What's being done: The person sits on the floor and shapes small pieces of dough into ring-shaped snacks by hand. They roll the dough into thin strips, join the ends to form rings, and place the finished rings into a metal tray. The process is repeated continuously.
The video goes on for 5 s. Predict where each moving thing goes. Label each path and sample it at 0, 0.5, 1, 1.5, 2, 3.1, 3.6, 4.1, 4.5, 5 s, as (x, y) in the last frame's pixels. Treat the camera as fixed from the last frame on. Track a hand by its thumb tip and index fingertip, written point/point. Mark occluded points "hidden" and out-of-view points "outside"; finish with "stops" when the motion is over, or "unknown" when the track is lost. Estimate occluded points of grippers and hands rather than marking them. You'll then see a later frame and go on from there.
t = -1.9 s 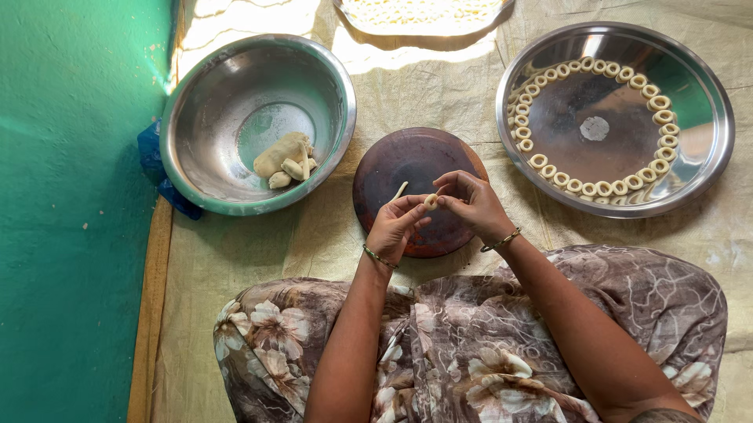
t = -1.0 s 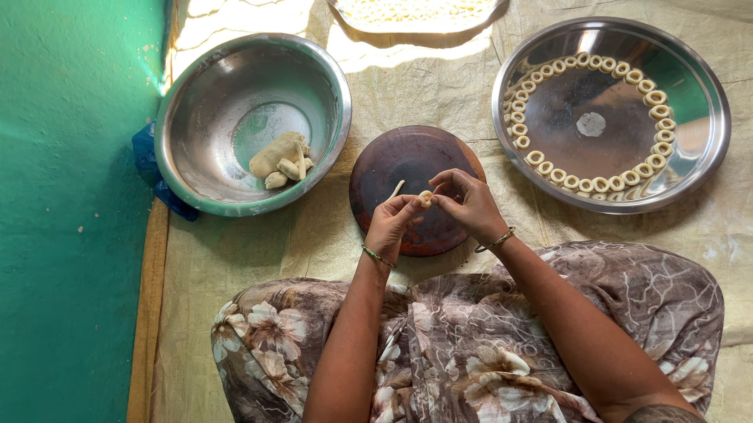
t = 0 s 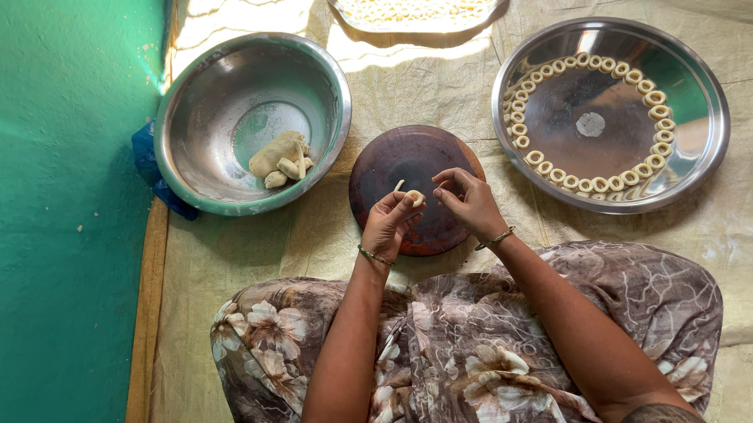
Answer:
small dough ring: (415, 199) (419, 201) (420, 203) (420, 199) (423, 192) (548, 135) (536, 141) (530, 142) (523, 144) (523, 144)
thin rolled dough piece: (397, 189) (397, 189) (397, 189) (397, 189) (397, 189) (397, 189) (397, 189) (384, 201) (384, 203) (391, 200)
left hand: (410, 198)/(412, 198) (413, 200)/(418, 198) (414, 201)/(419, 201) (413, 200)/(417, 198) (407, 192)/(420, 194) (422, 201)/(426, 200) (417, 199)/(420, 198) (375, 191)/(373, 191) (384, 212)/(369, 198) (388, 206)/(384, 204)
right hand: (436, 192)/(436, 183) (430, 196)/(425, 196) (429, 198)/(424, 200) (432, 194)/(428, 192) (429, 198)/(433, 191) (547, 141)/(549, 137) (531, 148)/(536, 146) (529, 126)/(530, 126) (402, 193)/(394, 173) (406, 190)/(404, 186)

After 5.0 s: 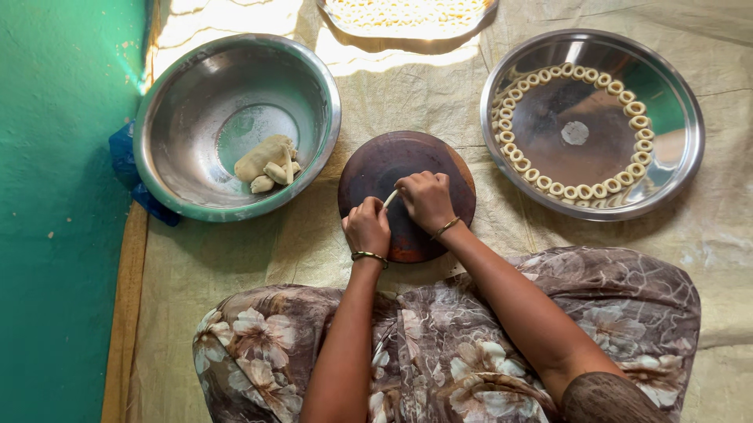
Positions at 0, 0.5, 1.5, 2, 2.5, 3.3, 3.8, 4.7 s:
thin rolled dough piece: (387, 202) (424, 193) (430, 196) (431, 191) (431, 191) (434, 201) (420, 212) (423, 224)
left hand: (384, 209)/(380, 207) (410, 198)/(419, 202) (420, 192)/(429, 194) (428, 201)/(429, 196) (422, 195)/(427, 194) (434, 202)/(436, 199) (423, 196)/(425, 200) (433, 207)/(431, 209)
right hand: (402, 193)/(400, 189) (445, 185)/(440, 177) (447, 196)/(451, 187) (448, 198)/(451, 185) (453, 193)/(450, 183) (438, 210)/(444, 202) (442, 205)/(448, 200) (441, 207)/(436, 198)

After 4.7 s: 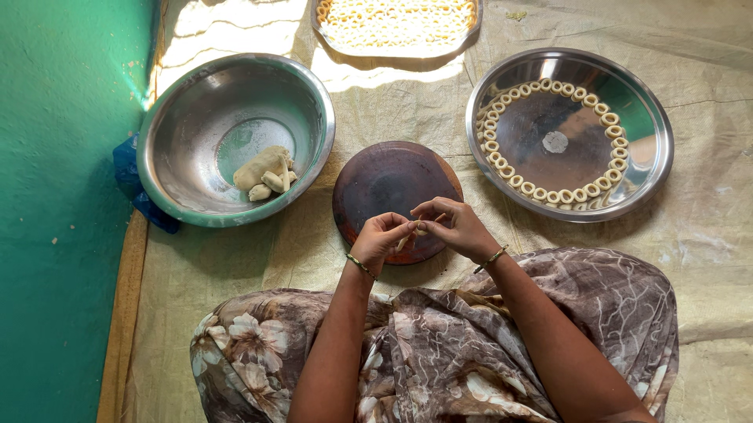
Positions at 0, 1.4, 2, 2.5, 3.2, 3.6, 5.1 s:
thin rolled dough piece: (404, 241) (376, 215) stops
small dough ring: (419, 227) (424, 217) (419, 218) (420, 219) (420, 225) (416, 219) (407, 213)
left hand: (414, 223)/(412, 225) (384, 217)/(377, 213) (416, 217)/(416, 202) (415, 217)/(416, 215) (416, 223)/(419, 217) (414, 217)/(411, 205) (399, 213)/(400, 212)
right hand: (421, 223)/(416, 215) (428, 218)/(424, 209) (424, 218)/(419, 205) (424, 218)/(424, 200) (425, 221)/(421, 208) (426, 213)/(424, 203) (423, 211)/(423, 199)

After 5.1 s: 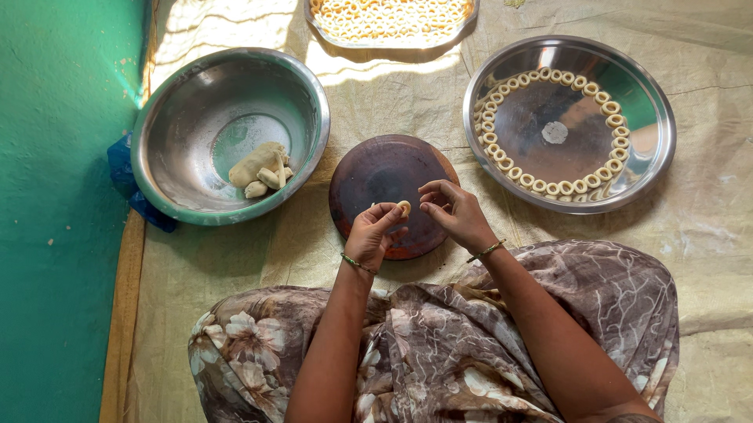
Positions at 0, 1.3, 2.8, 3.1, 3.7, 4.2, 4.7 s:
thin rolled dough piece: (372, 206) (372, 206) (381, 208) (390, 213) (415, 218) (443, 223) (420, 216)
small dough ring: (404, 209) (520, 123) (516, 160) stops
left hand: (397, 209)/(398, 208) (407, 207)/(412, 204) (368, 203)/(379, 203) (380, 199)/(400, 198) (369, 206)/(408, 186) (397, 219)/(452, 192) (379, 236)/(418, 187)
right hand: (421, 207)/(421, 194) (524, 125)/(525, 119) (449, 164)/(449, 155) (428, 195)/(424, 184) (392, 268)/(400, 208) (462, 192)/(475, 143) (399, 256)/(413, 196)

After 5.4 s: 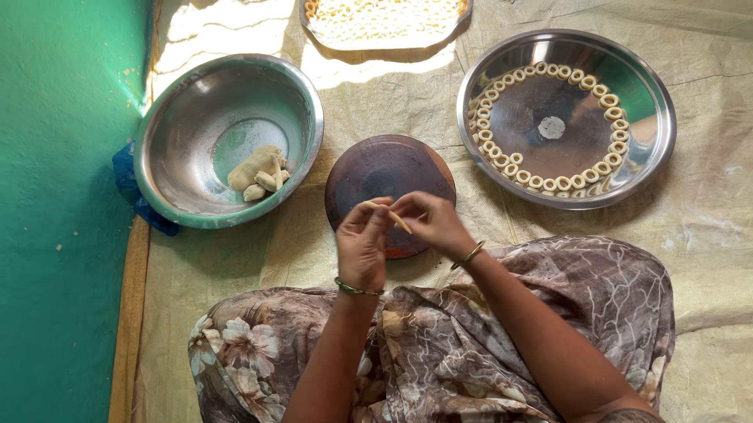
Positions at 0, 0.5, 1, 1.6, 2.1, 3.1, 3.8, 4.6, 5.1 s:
right hand: (397, 222)/(394, 209) (412, 208)/(409, 198) (408, 205)/(411, 191) (402, 211)/(403, 206) (398, 213)/(402, 199) (397, 219)/(395, 194) (396, 222)/(398, 195) (398, 216)/(400, 190) (403, 208)/(403, 190)

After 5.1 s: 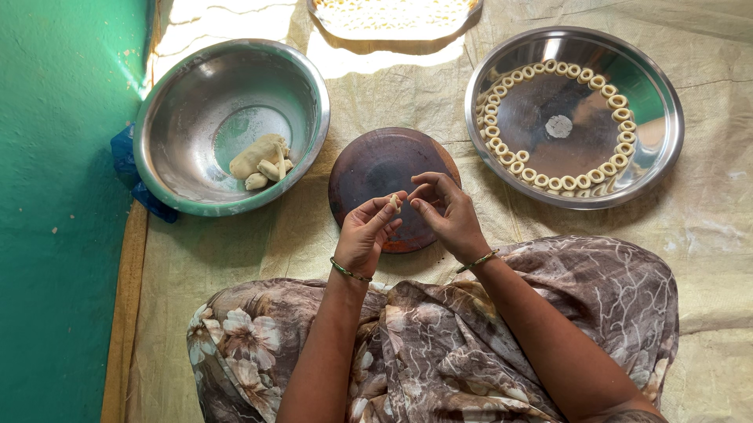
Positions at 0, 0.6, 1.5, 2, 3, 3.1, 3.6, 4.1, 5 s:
thin rolled dough piece: (393, 203) (408, 193) (403, 215) (403, 221) (402, 218) (402, 216) (399, 213) stops
left hand: (390, 205)/(395, 198) (405, 203)/(414, 192) (394, 208)/(402, 209) (396, 211)/(407, 214) (398, 213)/(402, 216) (396, 211)/(399, 214) (393, 207)/(398, 209) (395, 212)/(395, 212) (388, 206)/(395, 208)
right hand: (413, 202)/(415, 183) (415, 198)/(415, 192) (409, 207)/(404, 208) (405, 215)/(402, 212) (409, 211)/(408, 184) (412, 206)/(411, 182) (409, 204)/(405, 189) (404, 218)/(396, 207) (406, 211)/(399, 193)

